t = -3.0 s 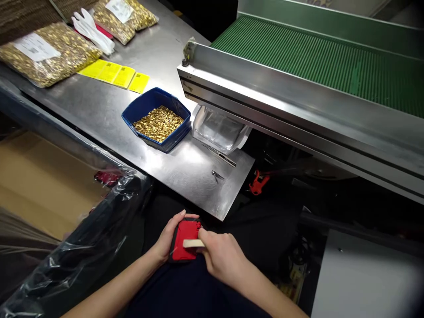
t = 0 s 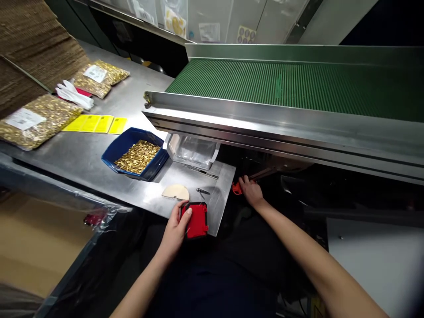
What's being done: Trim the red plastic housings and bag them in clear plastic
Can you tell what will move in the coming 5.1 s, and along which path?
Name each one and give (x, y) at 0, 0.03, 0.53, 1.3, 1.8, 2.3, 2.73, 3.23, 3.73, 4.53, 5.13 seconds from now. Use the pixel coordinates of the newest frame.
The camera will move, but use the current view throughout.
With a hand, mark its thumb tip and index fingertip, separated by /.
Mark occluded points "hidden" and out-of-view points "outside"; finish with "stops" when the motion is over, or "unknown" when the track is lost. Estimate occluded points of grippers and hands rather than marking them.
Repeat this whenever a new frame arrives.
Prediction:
small clear plastic bag: hidden hidden hidden hidden hidden hidden hidden hidden hidden (211, 175) (254, 220)
left hand: (190, 209)/(189, 202) (190, 210)/(188, 202) (184, 211)/(184, 202) (208, 151)/(205, 148) unknown
right hand: (241, 189)/(241, 181) (241, 189)/(241, 181) (246, 192)/(246, 183) (272, 205)/(270, 202) (269, 204)/(267, 202) (264, 202)/(261, 201) (264, 202)/(261, 201) (262, 202)/(260, 201) (261, 203)/(258, 201) (217, 197)/(211, 191) (265, 227)/(271, 246)

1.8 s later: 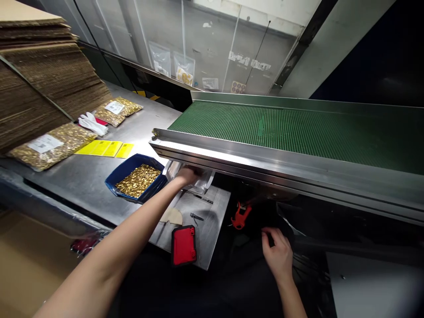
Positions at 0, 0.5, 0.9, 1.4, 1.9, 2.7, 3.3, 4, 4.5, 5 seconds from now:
red and black plastic housing: (184, 246) (184, 246) (184, 246) (184, 246) (184, 246) (184, 246) (184, 246) (184, 246) (188, 246) (164, 302)
small clear plastic bag: hidden hidden hidden hidden hidden (206, 202) (248, 252) (187, 293) (147, 292) (156, 277)
right hand: (265, 233)/(263, 231) (260, 231)/(257, 230) (260, 231)/(257, 230) (258, 231)/(256, 229) (257, 232)/(254, 229) (211, 225)/(205, 218) (260, 260)/(267, 285) (198, 283)/(203, 274) (187, 256)/(180, 261) outside/(176, 317)

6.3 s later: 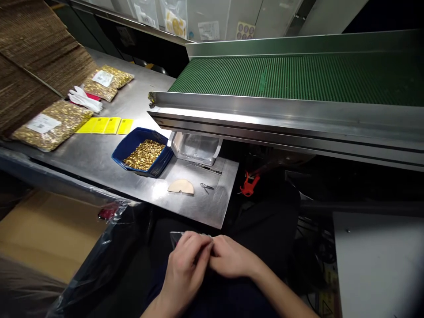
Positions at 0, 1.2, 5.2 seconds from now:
small clear plastic bag: (178, 238) (191, 259) hidden
left hand: (208, 248)/(214, 245) (180, 275)/(213, 238) (170, 161)/(174, 157)
right hand: (208, 259)/(211, 265) (203, 270)/(198, 271) (200, 192)/(196, 188)

